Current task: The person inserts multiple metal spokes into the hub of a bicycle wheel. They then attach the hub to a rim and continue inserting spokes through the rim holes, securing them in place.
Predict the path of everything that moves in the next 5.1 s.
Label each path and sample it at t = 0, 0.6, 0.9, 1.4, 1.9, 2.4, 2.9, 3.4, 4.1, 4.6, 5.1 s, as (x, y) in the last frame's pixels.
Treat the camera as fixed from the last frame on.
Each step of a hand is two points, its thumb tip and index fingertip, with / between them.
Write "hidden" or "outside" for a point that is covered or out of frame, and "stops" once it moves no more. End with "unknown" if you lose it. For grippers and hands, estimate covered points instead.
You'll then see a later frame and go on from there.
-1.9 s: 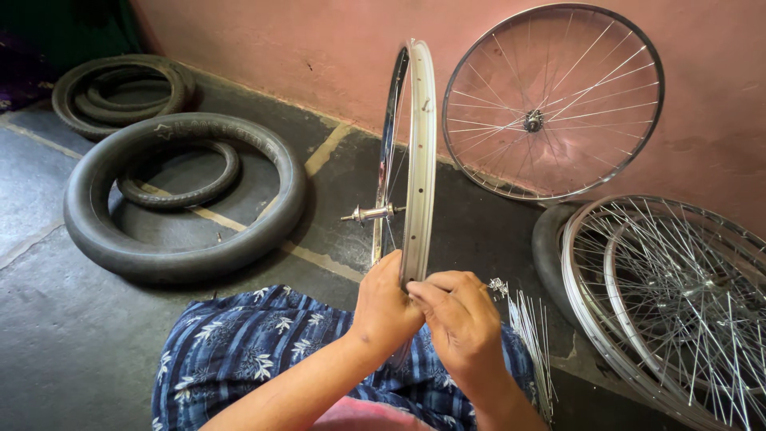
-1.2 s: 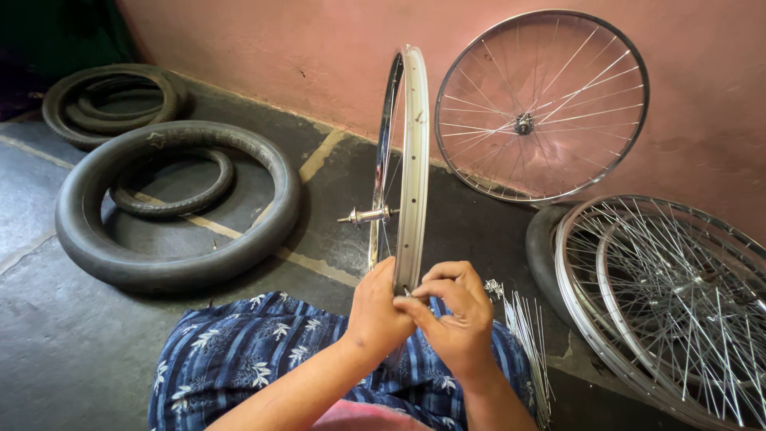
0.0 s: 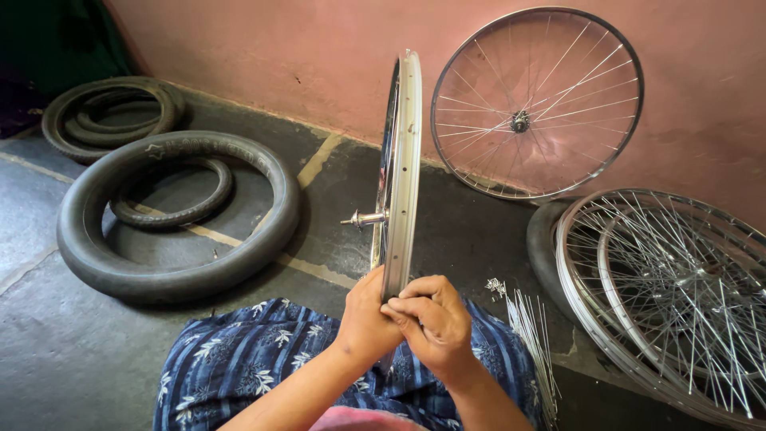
partly laced bicycle wheel with hub: (402, 206) (371, 202) (369, 195) (378, 175) (393, 193) (374, 205) (373, 209) (378, 209) (380, 212) (381, 210) (378, 201)
left hand: (411, 299)/(402, 287) (369, 310)/(367, 301) (367, 305)/(366, 294) (387, 255)/(364, 218) (393, 258)/(382, 239) (390, 285)/(373, 272) (389, 289)/(371, 276) (391, 291)/(377, 276) (396, 288)/(384, 272) (395, 291)/(370, 261) (381, 297)/(389, 263)
right hand: (383, 308)/(392, 301) (381, 243)/(390, 242) (373, 223)/(380, 232) (381, 246)/(375, 258) (405, 250)/(400, 260) (384, 243)/(370, 243) (380, 242)/(369, 244) (382, 240)/(368, 241) (386, 242)/(377, 247) (384, 249)/(373, 250) (414, 249)/(411, 251)

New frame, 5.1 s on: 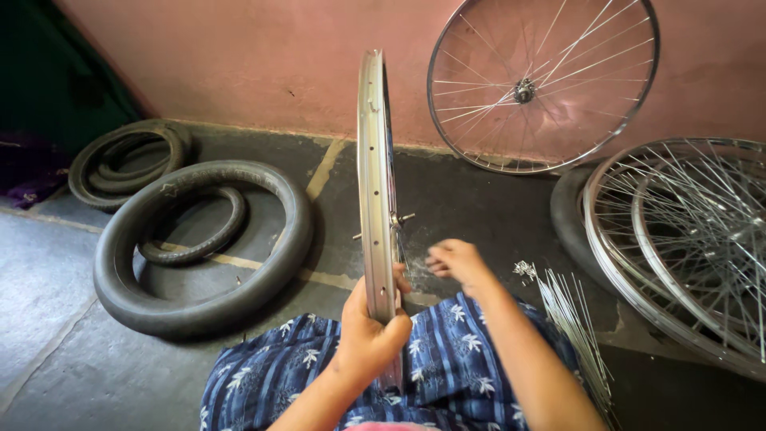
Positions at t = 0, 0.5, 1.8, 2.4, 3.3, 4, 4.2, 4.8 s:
partly laced bicycle wheel with hub: (377, 213) (376, 187) (381, 210) (383, 230) stops
small spoke nipple: hidden hidden (421, 267) (378, 309) (375, 315) stops
left hand: (396, 315)/(399, 277) (395, 278)/(394, 254) (402, 305)/(402, 282) (412, 312)/(405, 292) (410, 315)/(403, 295) (411, 318)/(402, 298) stops
right hand: (432, 249)/(429, 251) (501, 275)/(518, 266) (428, 273)/(430, 267) (398, 325)/(382, 316) (395, 330)/(378, 315) stops

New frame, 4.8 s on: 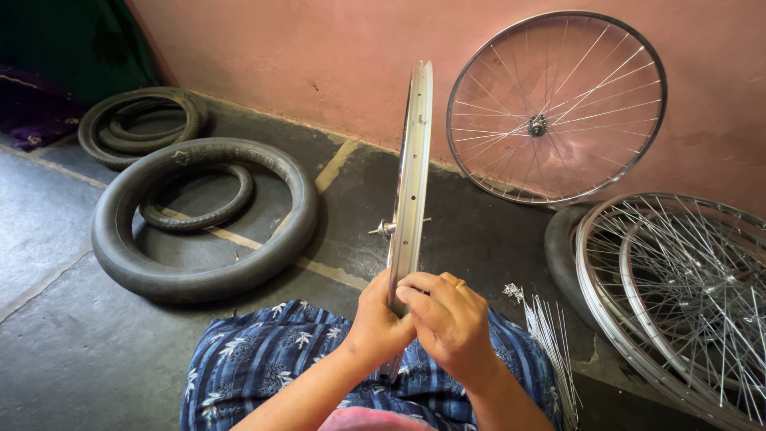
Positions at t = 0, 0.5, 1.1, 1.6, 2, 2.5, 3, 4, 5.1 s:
partly laced bicycle wheel with hub: (409, 220) (411, 220) (410, 220) (412, 217) (409, 217) (408, 218) (409, 217) (394, 210) (432, 158)
left hand: (422, 304)/(415, 283) (423, 303)/(415, 286) (419, 304)/(416, 281) (416, 300)/(418, 278) (417, 305)/(416, 284) (420, 303)/(414, 283) (419, 304)/(415, 285) (397, 311)/(403, 284) (419, 227)/(420, 209)
right hand: (412, 306)/(404, 289) (409, 304)/(407, 290) (394, 293)/(404, 282) (394, 302)/(413, 284) (399, 300)/(411, 283) (403, 299)/(406, 288) (398, 295)/(408, 286) (399, 230)/(411, 242) (422, 232)/(417, 234)

